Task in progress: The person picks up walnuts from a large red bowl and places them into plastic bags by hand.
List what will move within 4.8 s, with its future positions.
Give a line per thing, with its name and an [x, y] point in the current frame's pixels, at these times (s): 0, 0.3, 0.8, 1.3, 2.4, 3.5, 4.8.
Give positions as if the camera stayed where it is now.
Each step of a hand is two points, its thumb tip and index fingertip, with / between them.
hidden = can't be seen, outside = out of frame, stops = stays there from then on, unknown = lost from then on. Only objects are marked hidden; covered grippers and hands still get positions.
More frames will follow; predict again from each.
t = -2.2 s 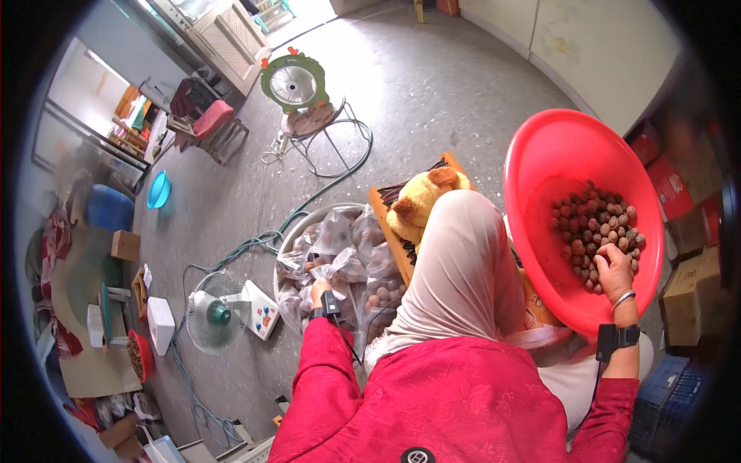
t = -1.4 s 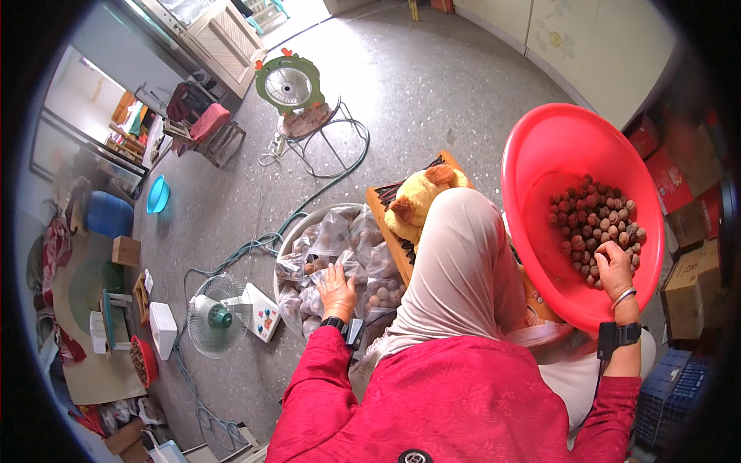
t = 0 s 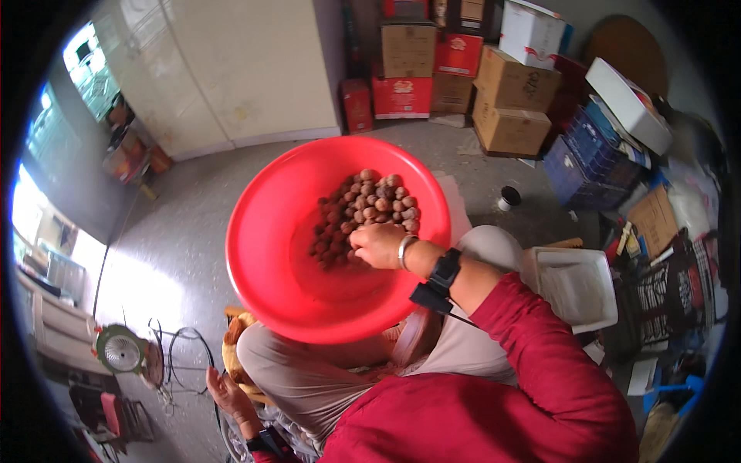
small clear plastic bag: hidden hidden hidden [559, 287] [454, 196] [326, 278] [328, 285]
left hand: [221, 375]/[208, 367] [251, 284]/[246, 271] [284, 269]/[288, 262] [293, 270]/[296, 264] [323, 268]/[327, 264] [313, 278]/[312, 274] [308, 277]/[309, 275]
right hand: [359, 251]/[361, 249] [362, 241]/[362, 237] [551, 235]/[554, 238] [561, 290]/[565, 289] [446, 204]/[445, 209] [330, 260]/[333, 262] [372, 270]/[363, 268]

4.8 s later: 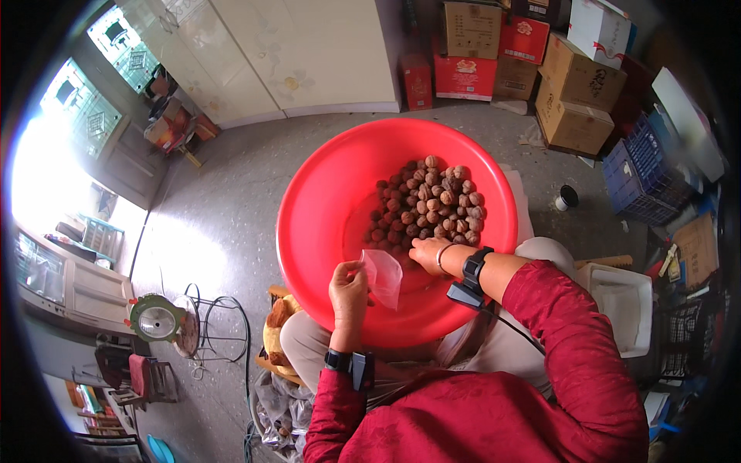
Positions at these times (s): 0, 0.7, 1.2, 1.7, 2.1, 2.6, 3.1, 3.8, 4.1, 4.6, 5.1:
brown walnut: hidden [403, 242] [382, 267] hidden hidden hidden hidden hidden hidden hidden hidden
brown walnut: hidden hidden hidden hidden hidden hidden hidden [382, 260] [387, 247] [391, 245] [379, 267]
right hand: [427, 262]/[418, 258] [402, 248]/[402, 236] [382, 276]/[380, 266] [387, 251]/[388, 244] [415, 276]/[404, 262] [425, 290]/[409, 276] [433, 299]/[429, 294] [383, 267]/[388, 254] [380, 248]/[394, 255] [385, 257]/[390, 251] [379, 249]/[387, 244]

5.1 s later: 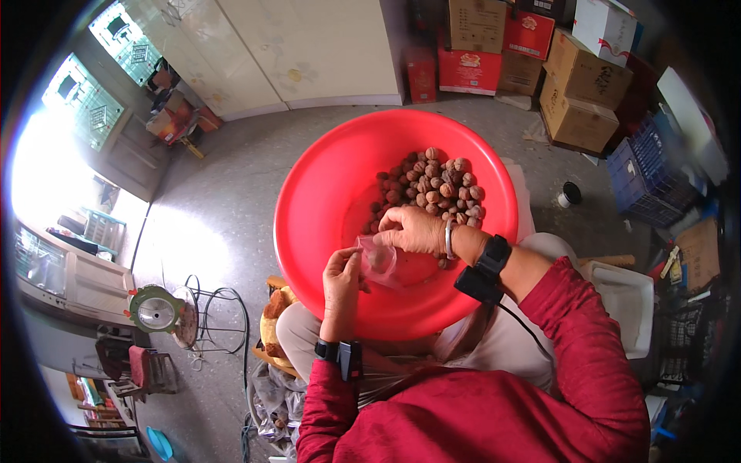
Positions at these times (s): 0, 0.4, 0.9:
small clear plastic bag: [377, 260] [379, 262] [401, 295]
left hand: [356, 252]/[361, 251] [360, 254]/[364, 254] [381, 294]/[380, 291]
right hand: [376, 241]/[385, 236] [424, 197]/[431, 186] [490, 161]/[493, 154]

